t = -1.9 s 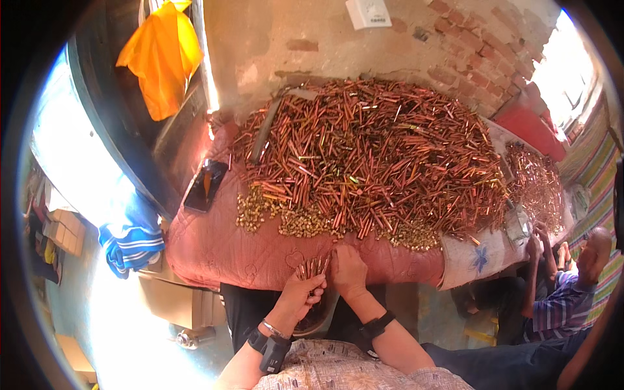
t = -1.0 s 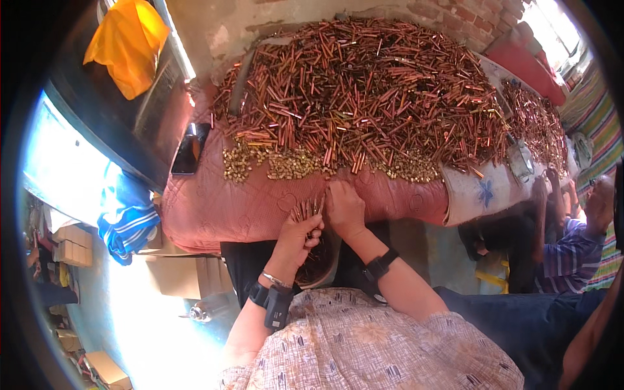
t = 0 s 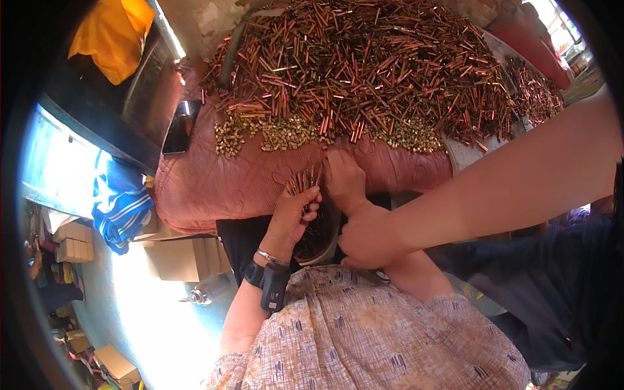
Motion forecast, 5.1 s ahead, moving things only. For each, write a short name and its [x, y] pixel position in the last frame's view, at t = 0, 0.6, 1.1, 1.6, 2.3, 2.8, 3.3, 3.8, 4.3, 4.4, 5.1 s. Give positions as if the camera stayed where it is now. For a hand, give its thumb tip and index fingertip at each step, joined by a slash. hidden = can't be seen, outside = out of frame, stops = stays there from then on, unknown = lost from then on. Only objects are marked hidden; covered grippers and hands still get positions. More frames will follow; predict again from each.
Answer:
bundle of copper-coloured metal tubes: [303, 181] [305, 180] [300, 164] [314, 147] hidden hidden [328, 144] [300, 165] [304, 169] [304, 169] [306, 178]
left hand: [316, 189]/[314, 185] [317, 185]/[315, 182] [309, 167]/[312, 170] [319, 146]/[322, 150] [348, 157]/[351, 161] [322, 162]/[348, 166] [339, 149]/[341, 157] [312, 171]/[312, 168] [318, 178]/[317, 174] [319, 178]/[317, 173] [321, 188]/[320, 180]
right hand: [329, 166]/[331, 160] [331, 159]/[332, 154] [348, 163]/[340, 164] [339, 181]/[339, 157] [308, 242]/[313, 233] [292, 227]/[299, 252] [366, 149]/[363, 147] [357, 149]/[355, 148] [340, 150]/[339, 140] [335, 151]/[331, 142] [340, 163]/[337, 158]

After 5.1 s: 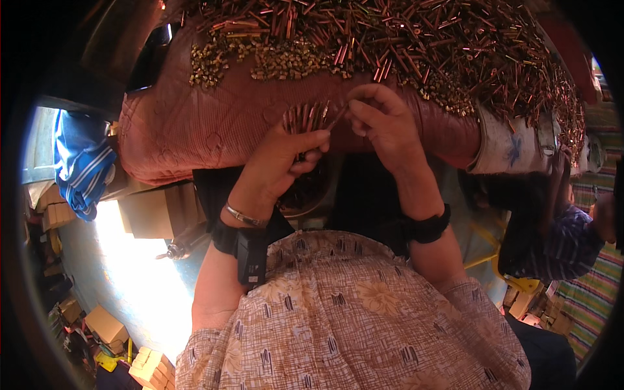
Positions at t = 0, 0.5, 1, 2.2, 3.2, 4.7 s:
bundle of copper-coloured metal tubes: [306, 119] [290, 146] [267, 163] [265, 172] [264, 162] [265, 166]
small brass cap: [348, 103] [334, 137] hidden hidden hidden hidden
left hand: [326, 135]/[325, 123] [307, 165]/[304, 152] [282, 180]/[278, 169] [279, 190]/[275, 178] [277, 174]/[278, 168] [284, 179]/[279, 171]
right hand: [356, 104]/[352, 98] [340, 137]/[335, 131] [303, 144]/[309, 153] [301, 157]/[307, 169] [305, 79]/[308, 72] [308, 150]/[303, 142]

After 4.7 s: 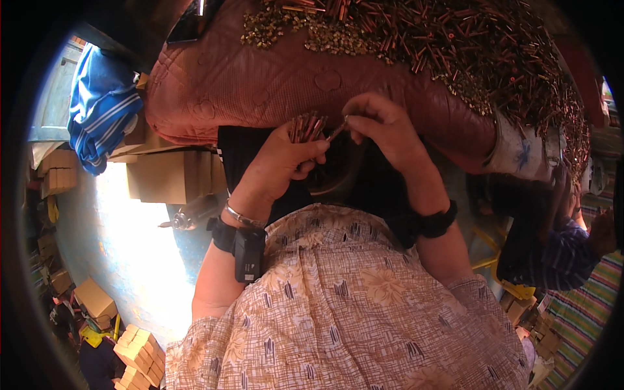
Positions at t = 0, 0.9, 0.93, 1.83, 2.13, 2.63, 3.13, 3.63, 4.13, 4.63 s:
right hand: [352, 119]/[347, 112] [355, 130]/[352, 126] [355, 130]/[352, 125] [356, 126]/[351, 121] [350, 125]/[351, 131] [351, 122]/[356, 137] [349, 125]/[354, 138] [350, 102]/[357, 107] [314, 52]/[311, 42] [323, 57]/[324, 48]

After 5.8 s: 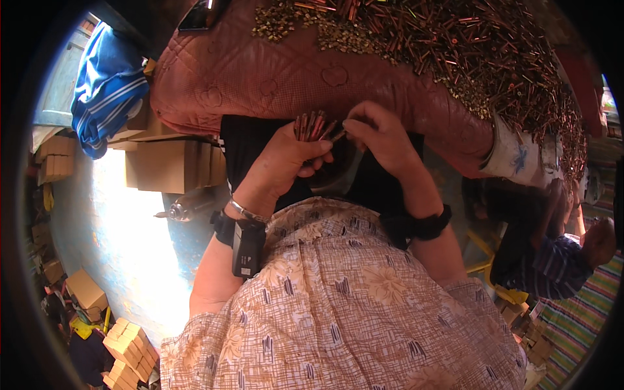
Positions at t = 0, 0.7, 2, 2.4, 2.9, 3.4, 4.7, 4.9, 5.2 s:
bundle of copper-coloured metal tubes: [312, 128] [314, 128] [300, 123] [309, 125] [311, 128] stops
left hand: [329, 144]/[327, 137] [330, 145]/[329, 139] [316, 133]/[314, 127] [326, 138]/[325, 130] [329, 141]/[324, 133] [328, 146]/[323, 137] stops
right hand: [347, 125]/[348, 127] [344, 124]/[351, 135] [343, 84]/[340, 78] [357, 112]/[351, 109] [354, 122]/[348, 117] [345, 122]/[348, 129] [343, 126]/[347, 137] [346, 126]/[350, 141] [343, 128]/[347, 135]

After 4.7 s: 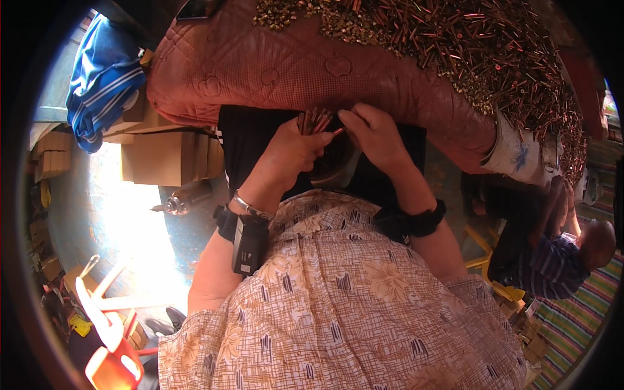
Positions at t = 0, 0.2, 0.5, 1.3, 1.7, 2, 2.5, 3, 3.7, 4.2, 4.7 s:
bundle of copper-coloured metal tubes: [315, 122] [315, 121] [315, 121] [300, 121] [301, 114] [301, 115] [311, 120] [309, 120] [313, 122] [310, 123] [297, 121]
left hand: [330, 134]/[324, 133] [331, 133]/[325, 132] [330, 133]/[325, 130] [315, 130]/[315, 129] [317, 122]/[317, 123] [318, 123]/[317, 120] [331, 130]/[328, 132] [329, 133]/[325, 134] [330, 135]/[326, 133] [330, 132]/[329, 129] [312, 126]/[318, 126]
right hand: [344, 117]/[349, 128] [348, 117]/[351, 132] [344, 119]/[348, 126] [330, 34]/[329, 24] [334, 45]/[335, 35] [350, 87]/[346, 84] [352, 114]/[348, 110] [346, 120]/[342, 117] [343, 114]/[346, 126] [337, 121]/[342, 131] [345, 48]/[345, 46]

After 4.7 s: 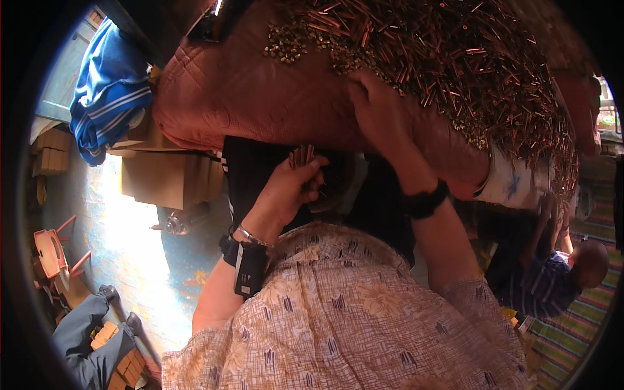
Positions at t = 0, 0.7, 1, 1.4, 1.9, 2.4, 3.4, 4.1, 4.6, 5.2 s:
bundle of copper-coloured metal tubes: [302, 156] [307, 150] [306, 152] [316, 157] [321, 159] [324, 160] [323, 163] [321, 160] stops
left hand: [317, 163]/[322, 162] [322, 159]/[322, 154] [322, 162]/[322, 157] [334, 168]/[332, 162] [338, 171]/[337, 165] [341, 172]/[338, 168] [340, 177]/[336, 172] [339, 173]/[333, 167] stops
right hand: [353, 86]/[353, 83] [344, 85]/[344, 76] [351, 105]/[352, 101] [362, 147]/[353, 143] [367, 152]/[356, 146] [363, 153]/[356, 149] [352, 156]/[352, 162] [351, 154]/[349, 160] stops

